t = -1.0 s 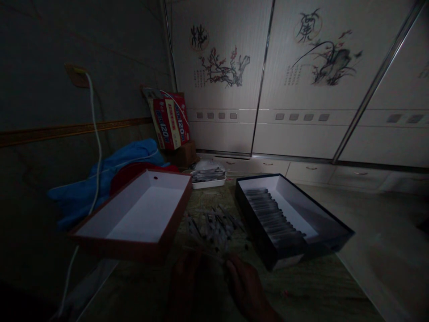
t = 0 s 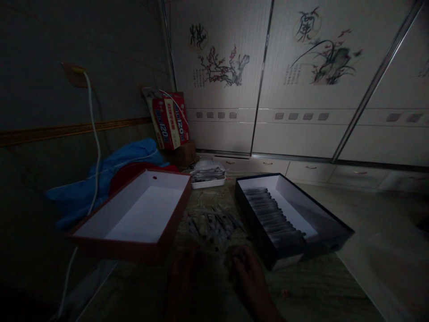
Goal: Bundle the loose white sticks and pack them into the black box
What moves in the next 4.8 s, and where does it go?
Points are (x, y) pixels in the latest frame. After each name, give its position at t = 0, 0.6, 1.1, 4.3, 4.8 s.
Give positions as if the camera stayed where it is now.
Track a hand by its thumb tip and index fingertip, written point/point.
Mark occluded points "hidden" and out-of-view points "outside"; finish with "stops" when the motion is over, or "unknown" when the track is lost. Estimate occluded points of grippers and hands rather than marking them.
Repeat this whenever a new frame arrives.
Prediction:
translucent white pen-like stick: (209, 252) (203, 253) (205, 242) hidden hidden
left hand: (195, 247)/(197, 248) (193, 258)/(191, 250) (200, 235)/(200, 242) unknown
right hand: (233, 257)/(232, 262) (254, 250)/(252, 259) (236, 220)/(234, 226) (237, 306)/(225, 302) unknown

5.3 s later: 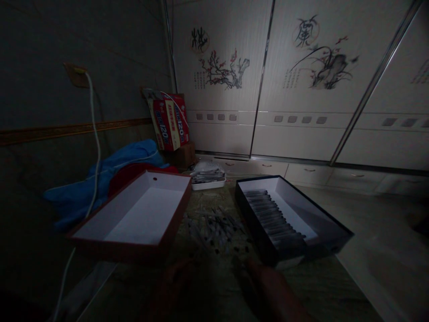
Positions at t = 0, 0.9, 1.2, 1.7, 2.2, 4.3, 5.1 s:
left hand: (194, 259)/(194, 258) (203, 248)/(207, 249) (204, 250)/(206, 251) (205, 251)/(205, 254) (205, 250)/(206, 254) (198, 245)/(201, 250) unknown
right hand: (246, 272)/(240, 273) (230, 259)/(228, 283) (226, 268)/(226, 283) (227, 268)/(225, 270) (227, 267)/(225, 268) (233, 264)/(233, 269) (268, 264)/(269, 273)

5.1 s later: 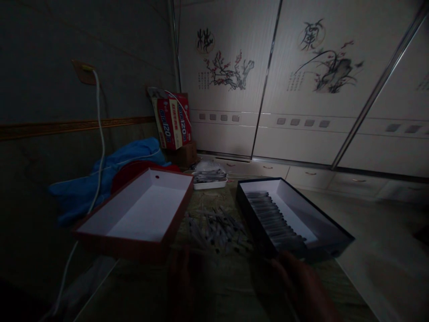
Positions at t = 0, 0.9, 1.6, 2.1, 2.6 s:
small bunch of translucent sticks: hidden hidden (259, 204) (272, 190) (236, 262)
right hand: (268, 264)/(269, 274) (246, 239)/(239, 235) (255, 215)/(254, 212) (270, 195)/(270, 191) unknown

